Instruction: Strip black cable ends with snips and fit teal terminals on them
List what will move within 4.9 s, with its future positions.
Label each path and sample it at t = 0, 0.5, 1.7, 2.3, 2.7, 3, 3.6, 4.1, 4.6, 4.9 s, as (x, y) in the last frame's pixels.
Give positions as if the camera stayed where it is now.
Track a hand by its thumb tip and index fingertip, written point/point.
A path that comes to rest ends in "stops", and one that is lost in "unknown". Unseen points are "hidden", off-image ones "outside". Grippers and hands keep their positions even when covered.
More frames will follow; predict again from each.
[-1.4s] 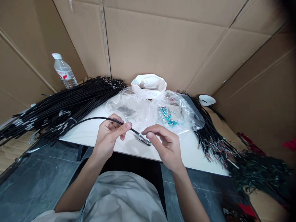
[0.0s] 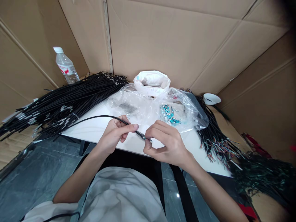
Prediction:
black cable: (98, 116) (97, 118) (102, 117) (106, 117) (105, 117) (104, 117) (99, 118) (95, 119) stops
black thread snips: (146, 139) (146, 139) (169, 146) (158, 148) (158, 148) (157, 147) (156, 139) (153, 135) stops
left hand: (140, 126)/(127, 128) (138, 123)/(125, 128) (139, 127)/(127, 126) (139, 127)/(128, 127) (139, 127)/(128, 126) (138, 126)/(127, 127) (138, 127)/(126, 128) (136, 126)/(123, 127) stops
right hand: (150, 139)/(147, 145) (152, 135)/(150, 136) (169, 146)/(158, 148) (158, 146)/(156, 162) (158, 144)/(157, 161) (157, 141)/(156, 157) (152, 136)/(161, 149) (147, 130)/(160, 146) (144, 130)/(160, 145) (146, 128)/(161, 144)

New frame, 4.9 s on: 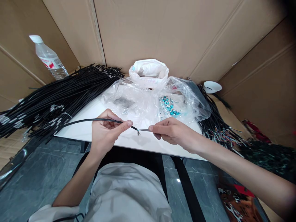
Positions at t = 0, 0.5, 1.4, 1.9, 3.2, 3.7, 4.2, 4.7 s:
black cable: (82, 120) (90, 119) (100, 133) (102, 136) (106, 68) (122, 63) (120, 66) (126, 69)
left hand: (131, 123)/(117, 124) (126, 122)/(112, 120) (145, 126)/(132, 127) (146, 128)/(134, 129) (147, 78)/(135, 79) (159, 82)/(152, 74) (156, 82)/(149, 77) (162, 82)/(152, 84)
right hand: (145, 124)/(161, 140) (150, 130)/(154, 133) (160, 129)/(158, 128) (161, 128)/(158, 131) (175, 105)/(177, 108) (178, 99)/(180, 103) (176, 92)/(174, 96) (178, 92)/(175, 91)

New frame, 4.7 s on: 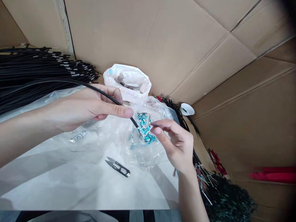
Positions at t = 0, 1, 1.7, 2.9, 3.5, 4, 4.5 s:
black cable: (60, 80) (60, 100) (52, 92) (29, 95) (49, 102) (40, 102) (31, 103)
left hand: (134, 113)/(119, 111) (136, 128)/(122, 120) (128, 111)/(118, 115) (129, 125)/(112, 117) (135, 137)/(116, 126) (136, 130)/(118, 122) (134, 131)/(118, 127)
right hand: (154, 129)/(151, 127) (139, 142)/(144, 145) (145, 143)/(154, 153) (150, 127)/(151, 129) (138, 149)/(138, 151) (141, 146)/(138, 150) (140, 151)/(137, 159)

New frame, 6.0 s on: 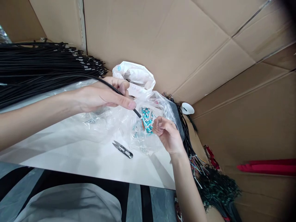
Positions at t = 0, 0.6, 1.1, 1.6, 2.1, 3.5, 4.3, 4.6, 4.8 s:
black cable: (76, 75) (80, 73) (77, 76) (76, 78) (72, 86) (65, 89) (72, 90) (77, 89) (83, 83)
left hand: (136, 107)/(119, 96) (137, 111)/(124, 106) (137, 117)/(122, 109) (137, 127)/(122, 117) (138, 122)/(119, 112) (135, 123)/(119, 116) (140, 119)/(122, 117) (137, 116)/(120, 112) (136, 113)/(120, 106)
right hand: (156, 125)/(159, 128) (155, 118)/(153, 115) (144, 127)/(142, 131) (146, 133)/(145, 137) (141, 135)/(140, 139) (141, 132)/(137, 144) (123, 152)/(123, 146) (128, 151)/(125, 150) (129, 152)/(126, 153)

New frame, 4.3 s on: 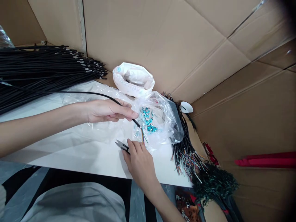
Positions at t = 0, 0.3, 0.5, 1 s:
black cable: (81, 93) (85, 91) (89, 86) (103, 85)
black thread snips: (124, 147) (126, 146) (128, 149) (158, 135)
left hand: (143, 118)/(126, 116) (139, 115)/(123, 112) (138, 113)/(123, 106) (150, 111)/(137, 105)
right hand: (126, 150)/(126, 144) (130, 150)/(127, 149) (132, 151)/(128, 151) (159, 134)/(151, 140)

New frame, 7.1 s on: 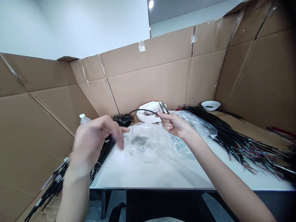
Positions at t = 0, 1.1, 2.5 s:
black cable: (139, 110) (99, 96) (109, 135)
black thread snips: (164, 111) (159, 114) (149, 140)
right hand: (157, 114)/(164, 117) (150, 116)/(150, 120) (140, 141)/(146, 147)

